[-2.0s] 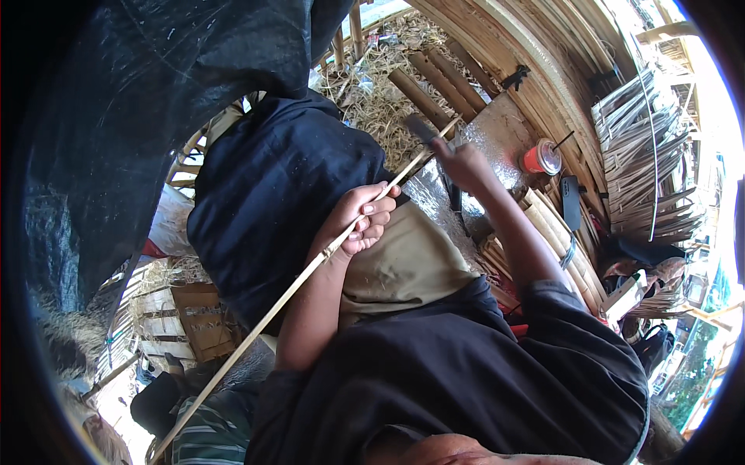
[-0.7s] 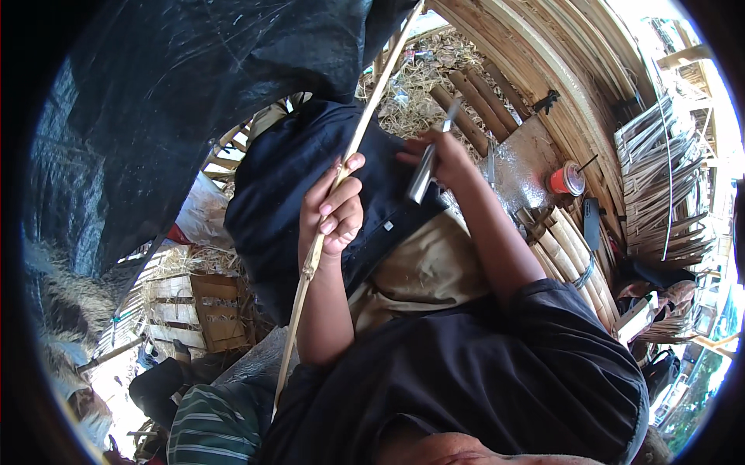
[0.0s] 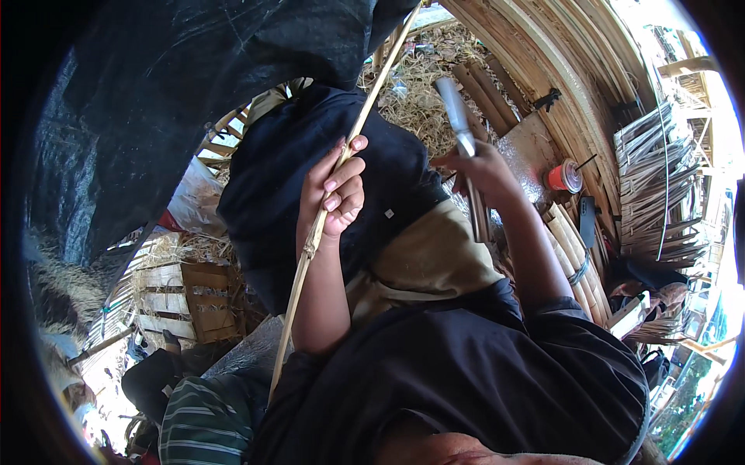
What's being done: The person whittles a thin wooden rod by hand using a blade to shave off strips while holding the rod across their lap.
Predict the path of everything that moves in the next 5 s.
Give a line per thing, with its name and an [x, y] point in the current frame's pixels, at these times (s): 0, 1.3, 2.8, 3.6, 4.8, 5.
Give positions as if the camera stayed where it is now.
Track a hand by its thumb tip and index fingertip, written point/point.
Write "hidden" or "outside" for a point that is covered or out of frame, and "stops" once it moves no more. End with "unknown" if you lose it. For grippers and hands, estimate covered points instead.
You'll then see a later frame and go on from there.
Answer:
thin bamboo rod: [314, 236] [320, 221] [388, 202] [401, 182] stops
metal-handled whittling knife: [467, 151] [467, 129] [479, 136] [495, 130] [499, 101] [502, 102]
left hand: [337, 142]/[350, 147] [335, 147]/[352, 149] [411, 160]/[446, 166] [419, 154]/[449, 158] [436, 134]/[448, 145] [437, 137]/[448, 145]
right hand: [446, 161]/[450, 161] [447, 134]/[454, 141] [464, 122]/[461, 131] [490, 120]/[486, 125] [488, 98]/[501, 120] [488, 99]/[504, 124]

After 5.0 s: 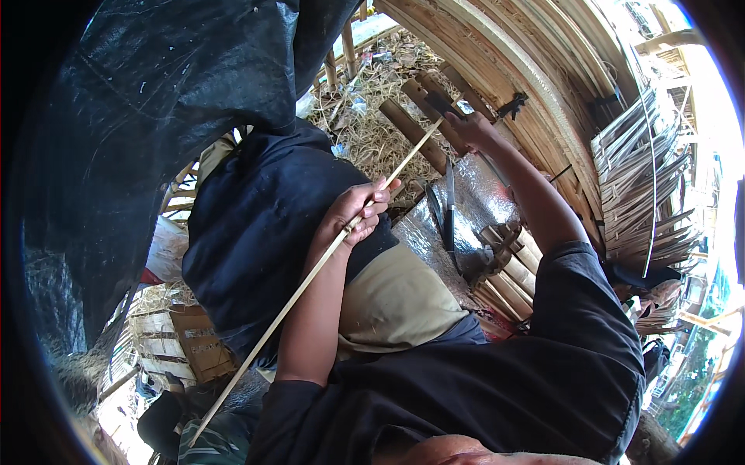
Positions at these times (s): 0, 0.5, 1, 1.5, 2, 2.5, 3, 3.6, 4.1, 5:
metal-handled whittling knife: [460, 116] [448, 124] [450, 130] [447, 138] [445, 137] [450, 133] [455, 140] [433, 154] [447, 150] [431, 159]
right hand: [443, 115]/[465, 139] [441, 121]/[447, 136] [445, 122]/[454, 141] [443, 124]/[456, 156] [443, 125]/[451, 152] [447, 128]/[451, 153] [445, 130]/[451, 158] [441, 138]/[444, 163] [442, 144]/[440, 163] [433, 151]/[433, 173]

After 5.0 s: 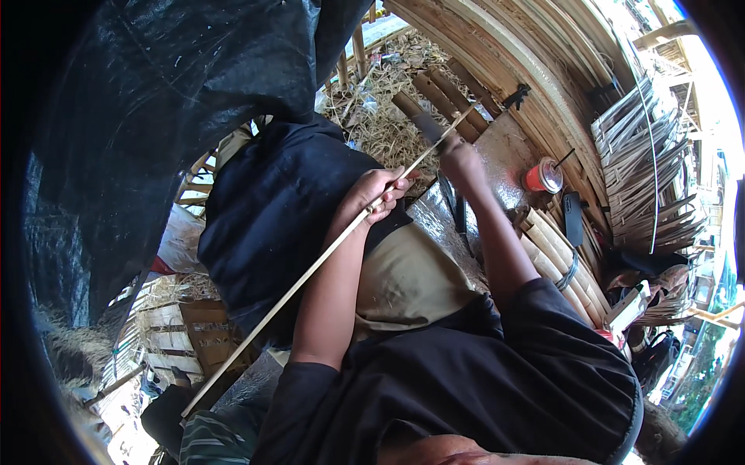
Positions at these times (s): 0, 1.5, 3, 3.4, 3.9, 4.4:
metal-handled whittling knife: [445, 145] [428, 182] [449, 101] [449, 85] [462, 117] [465, 119]
right hand: [446, 137]/[447, 159] [423, 155]/[435, 201] [442, 91]/[449, 108] [411, 79]/[436, 87] [455, 112]/[472, 121] [456, 111]/[465, 122]

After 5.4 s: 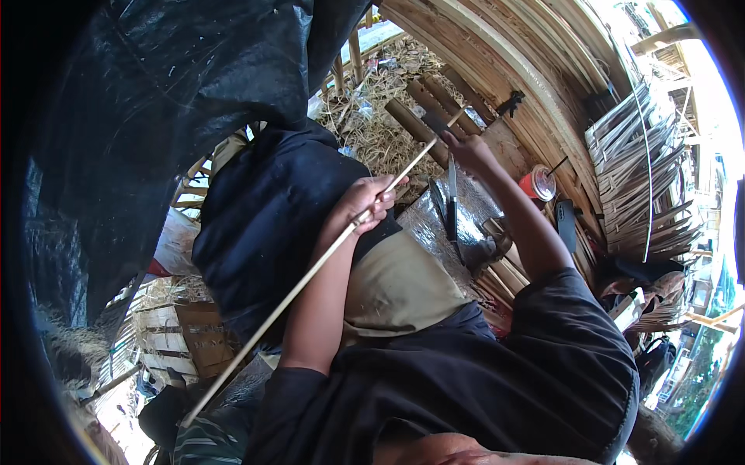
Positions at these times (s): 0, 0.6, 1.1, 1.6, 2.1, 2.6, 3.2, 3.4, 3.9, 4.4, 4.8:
metal-handled whittling knife: [452, 139] [451, 134] [453, 136] [455, 140] [455, 141] [470, 139] [447, 147] [471, 145] [439, 153] [437, 158] [437, 159]
right hand: [443, 125]/[460, 148] [441, 134]/[453, 156] [441, 132]/[457, 156] [447, 135]/[463, 163] [454, 131]/[467, 155] [456, 131]/[465, 159] [451, 137]/[461, 157] [463, 136]/[468, 161] [449, 140]/[455, 166] [442, 150]/[446, 175] [445, 148]/[446, 174]

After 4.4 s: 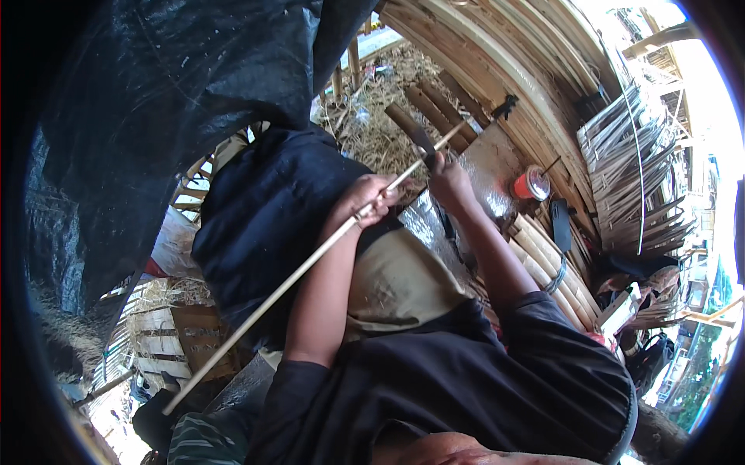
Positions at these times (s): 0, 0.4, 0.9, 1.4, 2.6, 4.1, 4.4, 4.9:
thin bamboo rod: [354, 220] [356, 222] [352, 220] [356, 220] [357, 218] [385, 177] stops
metal-handled whittling knife: [435, 160] [435, 161] [424, 165] [425, 167] [420, 169] [430, 161] [428, 158] [435, 151]
left hand: [394, 178]/[407, 186] [396, 178]/[408, 187] [394, 177]/[402, 186] [397, 177]/[407, 186] [391, 175]/[401, 185] [380, 166]/[397, 176] stops
right hand: [440, 152]/[444, 178] [444, 150]/[444, 176] [432, 154]/[432, 177] [417, 155]/[430, 190] [400, 160]/[409, 178] [425, 153]/[433, 164] [400, 177]/[431, 153] [400, 174]/[436, 147]

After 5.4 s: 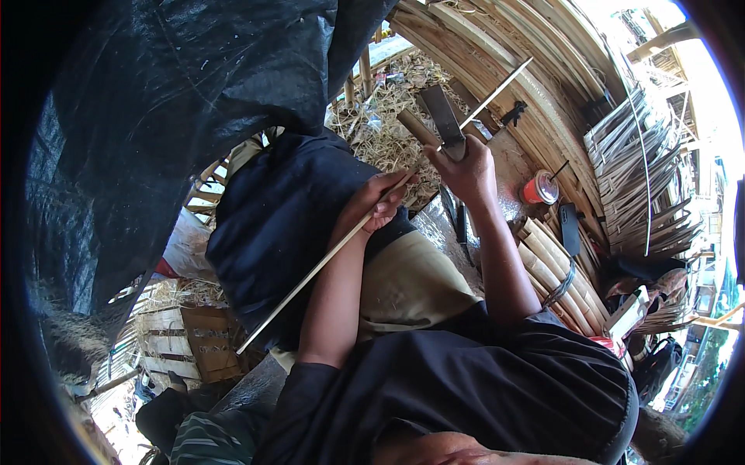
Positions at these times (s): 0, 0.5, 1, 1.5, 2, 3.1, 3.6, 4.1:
thin bamboo rod: [402, 181] [398, 186] [400, 184] [400, 184] [398, 182] [366, 245] [350, 253] [336, 270]
metal-handled whittling knife: [455, 146] [442, 157] [445, 152] [458, 170] [472, 167] [427, 189] [471, 179] [497, 169]
left hand: [398, 171]/[414, 181] [400, 173]/[412, 181] [401, 172]/[413, 183] [399, 171]/[412, 183] [396, 170]/[409, 181] [385, 200]/[411, 216] [379, 212]/[386, 226] [362, 226]/[377, 239]
right hand: [426, 157]/[450, 151] [416, 178]/[437, 158] [425, 160]/[433, 164] [438, 171]/[454, 178] [448, 162]/[460, 173] [401, 175]/[407, 188] [467, 156]/[463, 168] [497, 150]/[489, 156]

